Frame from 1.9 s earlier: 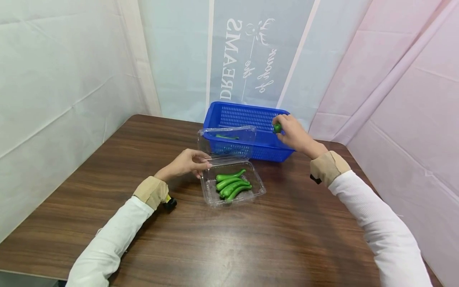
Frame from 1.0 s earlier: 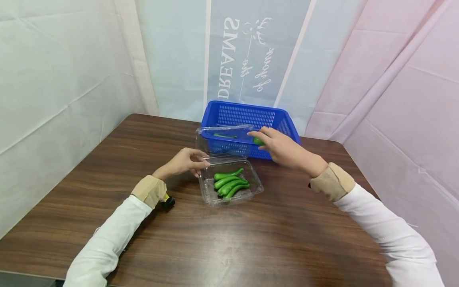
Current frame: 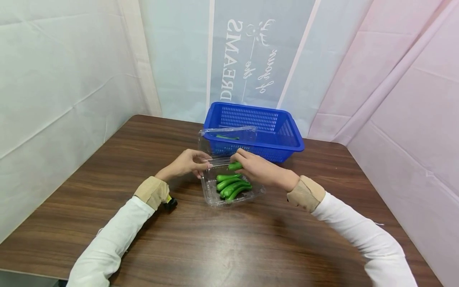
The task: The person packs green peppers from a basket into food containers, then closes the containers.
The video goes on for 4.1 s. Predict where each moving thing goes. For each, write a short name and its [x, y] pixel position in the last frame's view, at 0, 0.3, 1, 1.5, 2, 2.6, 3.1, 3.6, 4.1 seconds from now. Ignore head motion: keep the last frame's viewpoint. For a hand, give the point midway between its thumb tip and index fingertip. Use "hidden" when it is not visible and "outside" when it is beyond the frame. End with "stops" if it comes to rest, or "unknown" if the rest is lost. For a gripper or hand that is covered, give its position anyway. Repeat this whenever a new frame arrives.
green pepper: [235, 166] [230, 171] [228, 180] [228, 183] stops
right hand: [235, 169] [230, 175] [229, 181] [230, 183] [233, 177] [241, 164] [262, 140] [262, 134] [259, 140]

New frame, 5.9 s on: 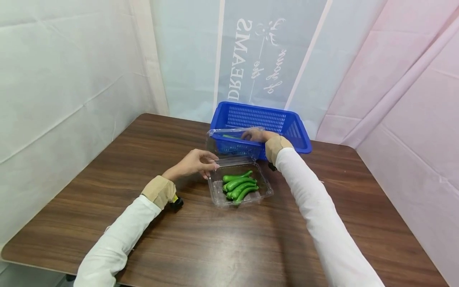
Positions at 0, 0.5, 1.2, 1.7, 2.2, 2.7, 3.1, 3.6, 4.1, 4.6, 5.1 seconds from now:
green pepper: hidden hidden hidden hidden hidden [250, 133] [257, 127] [263, 121] [273, 119] [275, 115] [273, 119]
right hand: [248, 141] [245, 140] [246, 140] [247, 142] [249, 139] [256, 134] [263, 128] [269, 122] [274, 120] [279, 113] [273, 115]

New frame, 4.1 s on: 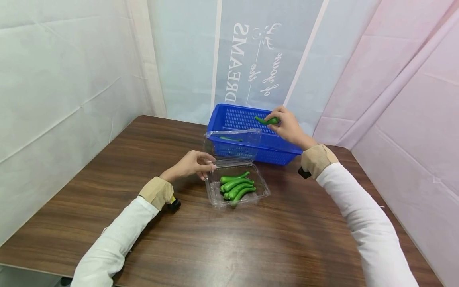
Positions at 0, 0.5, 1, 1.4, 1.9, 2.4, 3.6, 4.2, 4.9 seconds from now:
green pepper: [269, 121] [271, 118] [270, 122] [252, 149] [233, 165] [230, 173] [229, 179] [235, 178] [235, 178]
right hand: [271, 123] [275, 116] [269, 118] [249, 148] [231, 167] [231, 174] [234, 177] [245, 167] [270, 144]

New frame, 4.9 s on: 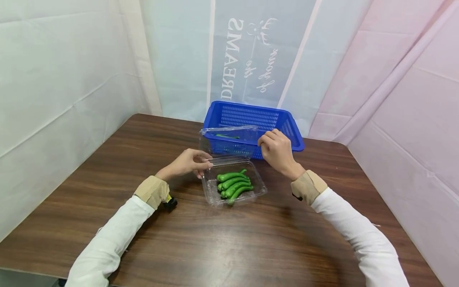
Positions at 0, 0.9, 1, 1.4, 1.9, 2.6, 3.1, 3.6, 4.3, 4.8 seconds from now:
green pepper: hidden hidden hidden hidden hidden hidden hidden [254, 136] [262, 133] [268, 135]
right hand: [266, 141] [253, 139] [252, 140] [256, 141] [253, 143] [254, 144] [259, 139] [261, 134] [269, 130] [272, 132]

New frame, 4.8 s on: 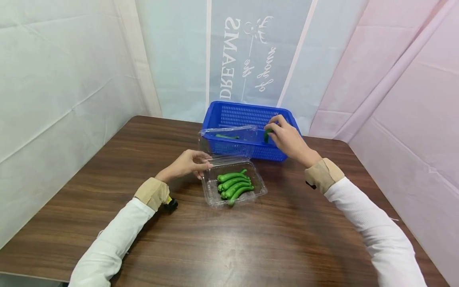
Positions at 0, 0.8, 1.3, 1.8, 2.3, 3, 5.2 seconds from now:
green pepper: [267, 134] [270, 148] [254, 161] [244, 165] [240, 184] [236, 192] [241, 191]
right hand: [271, 131] [270, 148] [255, 160] [243, 166] [237, 186] [238, 194] [253, 152]

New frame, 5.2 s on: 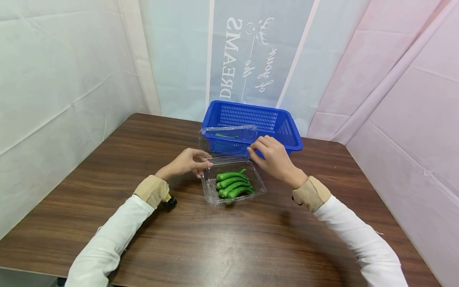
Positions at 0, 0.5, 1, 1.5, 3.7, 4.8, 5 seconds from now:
right hand: [253, 152] [266, 138] [263, 129] [254, 128] unknown

